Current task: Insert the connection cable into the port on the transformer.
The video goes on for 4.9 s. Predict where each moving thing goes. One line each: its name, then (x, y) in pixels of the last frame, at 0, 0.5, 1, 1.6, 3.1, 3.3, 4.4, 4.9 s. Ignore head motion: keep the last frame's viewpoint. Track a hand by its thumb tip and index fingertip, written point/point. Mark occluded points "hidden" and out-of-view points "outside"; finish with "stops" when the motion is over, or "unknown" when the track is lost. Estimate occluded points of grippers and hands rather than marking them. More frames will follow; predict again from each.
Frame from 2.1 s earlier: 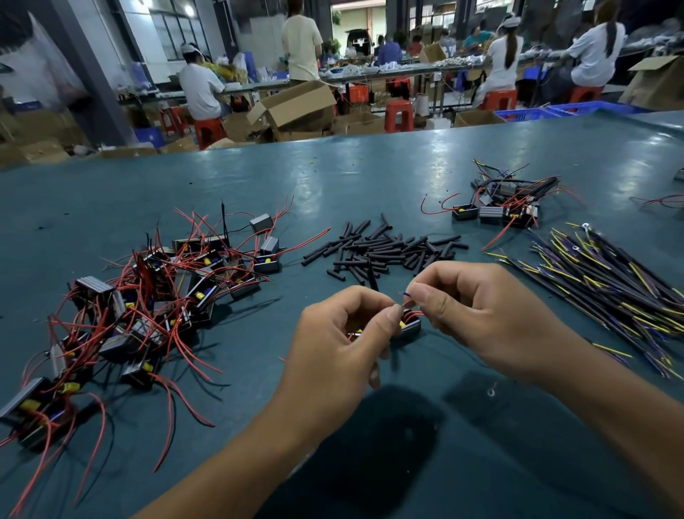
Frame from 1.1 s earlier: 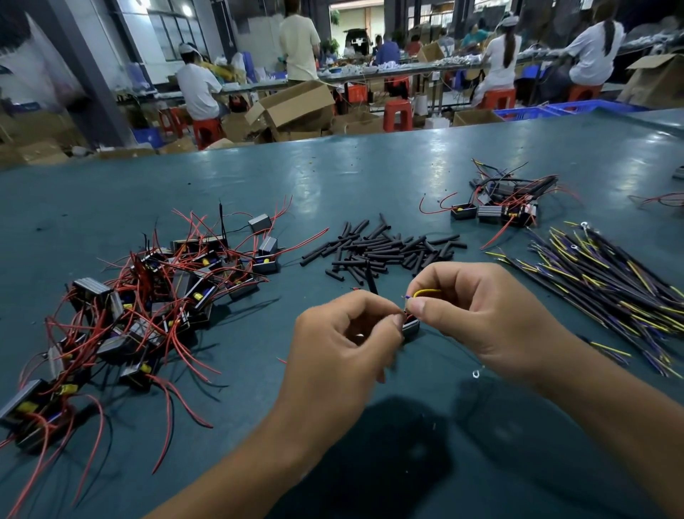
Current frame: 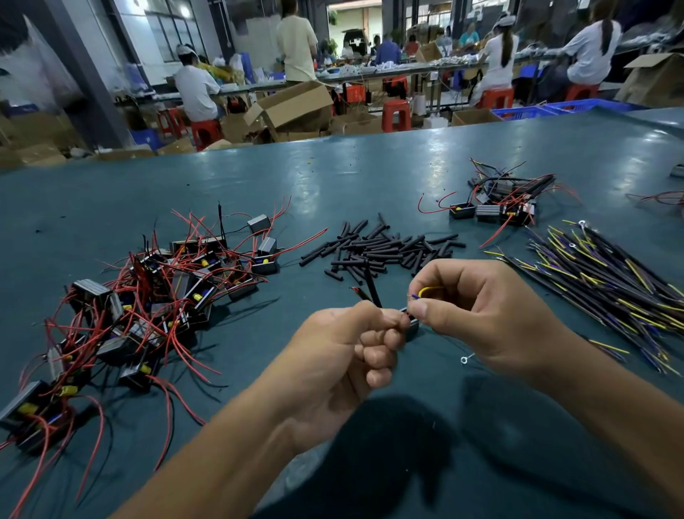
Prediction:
black sleeved cable with yellow and purple leads: (436, 290) (483, 361) (437, 293) (494, 364) (434, 293) (436, 290) (437, 293) (436, 299)
left hand: (403, 326)/(412, 327) (393, 302)/(394, 297) (395, 325)/(411, 335) (396, 306)/(397, 305) (400, 307)/(406, 324) (407, 315)/(408, 325) (403, 312)/(402, 332) (389, 308)/(397, 285)

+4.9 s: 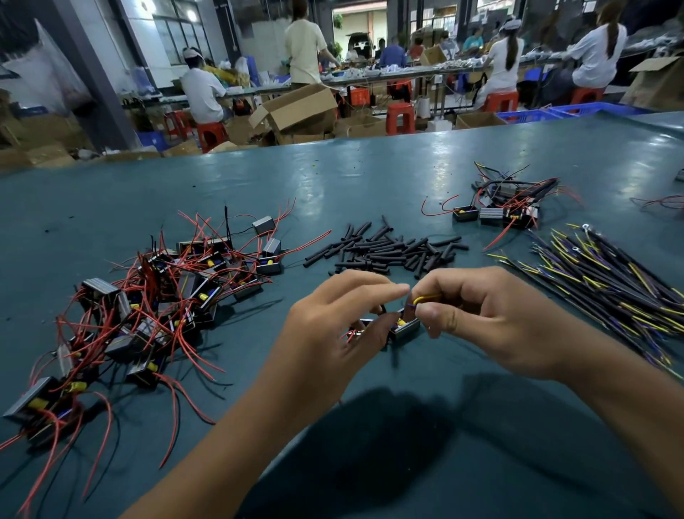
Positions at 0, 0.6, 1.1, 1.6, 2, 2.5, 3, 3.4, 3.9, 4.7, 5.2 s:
black sleeved cable with yellow and purple leads: (436, 300) (447, 313) (446, 315) (444, 311) (445, 314) (431, 306) (410, 305) (411, 312) (415, 314) (410, 313) (451, 313)
left hand: (390, 309)/(399, 286) (407, 326)/(398, 327) (406, 325)/(396, 330) (403, 317)/(402, 318) (400, 327)/(400, 330) (392, 313)/(390, 327) (392, 304)/(388, 309) (401, 314)/(404, 324) (404, 321)/(406, 317) (401, 322)/(401, 321) (396, 321)/(399, 324)
right hand: (420, 311)/(413, 319) (420, 330)/(417, 334) (418, 332)/(412, 335) (420, 330)/(418, 334) (416, 334)/(416, 333) (398, 324)/(406, 317) (409, 312)/(408, 317) (411, 316)/(418, 321) (409, 314)/(422, 327) (413, 315)/(416, 325) (405, 317)/(419, 328)

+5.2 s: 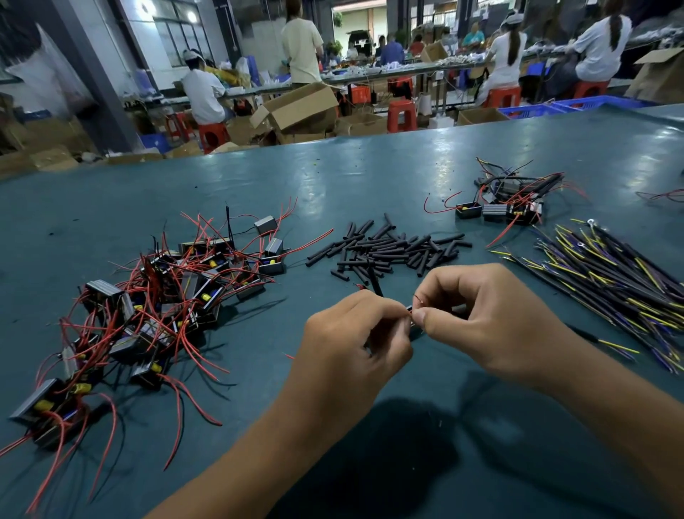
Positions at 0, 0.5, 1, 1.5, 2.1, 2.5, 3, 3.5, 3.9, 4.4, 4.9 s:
black sleeved cable with yellow and purple leads: (454, 310) (449, 312) (420, 310) (419, 310) (455, 304) (465, 331) (459, 335) (455, 316) (472, 345) (416, 315) (442, 311)
left hand: (399, 319)/(401, 322) (408, 326)/(412, 336) (408, 315)/(410, 309) (408, 318)/(405, 321) (390, 318)/(392, 323) (409, 319)/(413, 318) (404, 324)/(406, 329) (410, 333)/(413, 339) (416, 317)/(414, 311) (408, 308)/(403, 327) (407, 327)/(410, 345)
right hand: (408, 315)/(422, 326) (415, 324)/(420, 326) (417, 310)/(427, 325) (410, 318)/(418, 326) (412, 314)/(426, 324) (425, 325)/(440, 338) (416, 336)/(428, 342) (417, 326)/(423, 331) (420, 326)/(420, 336) (413, 324)/(420, 322) (412, 325)/(414, 319)

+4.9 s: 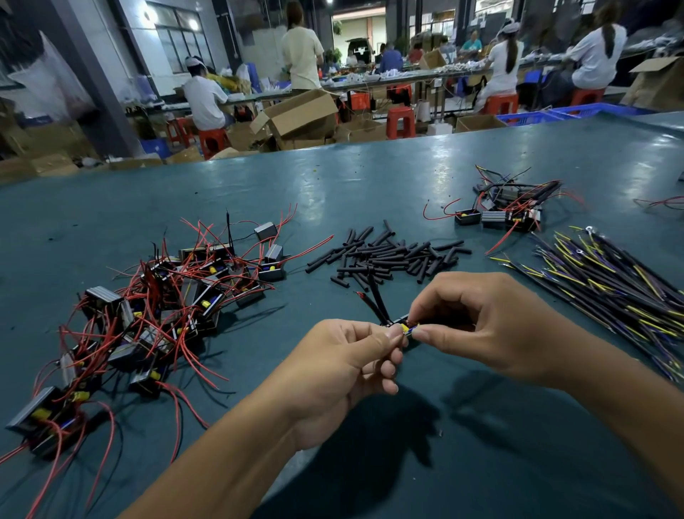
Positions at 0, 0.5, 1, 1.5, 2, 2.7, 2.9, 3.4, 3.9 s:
black sleeved cable with yellow and purple leads: (444, 319) (445, 313) (411, 316) (462, 284) (433, 294) (432, 285) (429, 292) (430, 293) (427, 304)
left hand: (408, 335)/(412, 353) (407, 329)/(402, 317) (401, 323)/(399, 323) (356, 296)/(353, 310) (337, 304)/(350, 293) (351, 319)/(355, 323) (355, 314)/(350, 322) (364, 307)/(348, 313) (369, 297)/(351, 280)
right hand: (413, 333)/(415, 327) (414, 324)/(411, 319) (409, 325)/(406, 319) (433, 281)/(435, 282) (426, 283)/(434, 294) (429, 283)/(426, 275) (429, 289)/(424, 280) (428, 283)/(423, 269) (421, 292)/(410, 294)

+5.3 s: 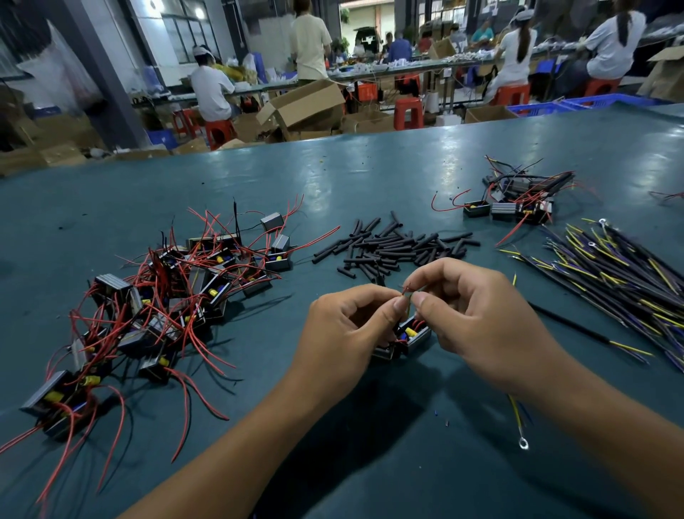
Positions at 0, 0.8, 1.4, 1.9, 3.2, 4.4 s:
black sleeved cable with yellow and purple leads: (470, 337) (450, 304) (449, 307) (442, 318) stops
left hand: (404, 301)/(413, 307) (411, 301)/(416, 306) (405, 296)/(399, 282) (403, 294)/(390, 306) (393, 300)/(386, 298) (402, 310)/(390, 306)
right hand: (412, 296)/(406, 293) (406, 299)/(412, 297) (409, 302)/(412, 304) (406, 310)/(404, 312) (405, 312)/(406, 312) (410, 306)/(416, 312)

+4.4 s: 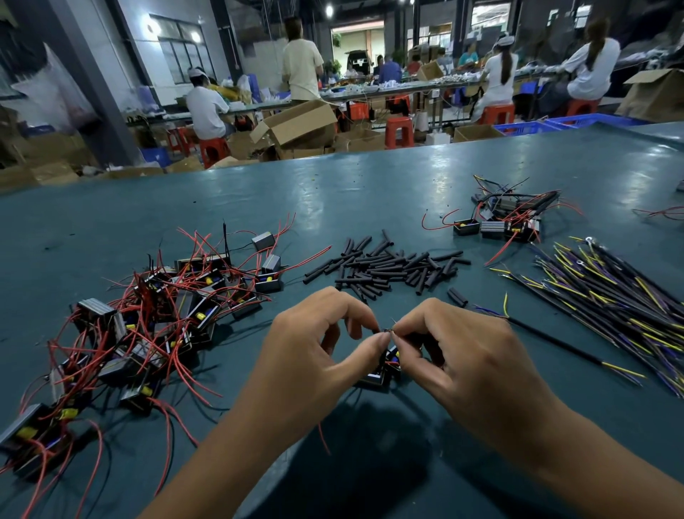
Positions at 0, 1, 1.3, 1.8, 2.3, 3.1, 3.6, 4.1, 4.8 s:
black sleeved cable with yellow and purple leads: (427, 347) (440, 339) (436, 341) (428, 349) (435, 342) (432, 328) (422, 330) (418, 340) (421, 342)
left hand: (390, 335)/(377, 331) (374, 339)/(385, 325) (374, 323)/(378, 315) (377, 327)/(376, 346) (380, 331)/(379, 318) (380, 328)/(373, 339) (382, 326)/(378, 348) (368, 325)/(366, 355) (373, 322)/(366, 317)
right hand: (399, 331)/(405, 336) (401, 327)/(404, 330) (396, 332)/(401, 334) (390, 339)/(392, 338) (395, 334)/(400, 335) (400, 328)/(396, 297) (393, 338)/(383, 325) (382, 335)/(380, 335) (384, 341)/(379, 340)

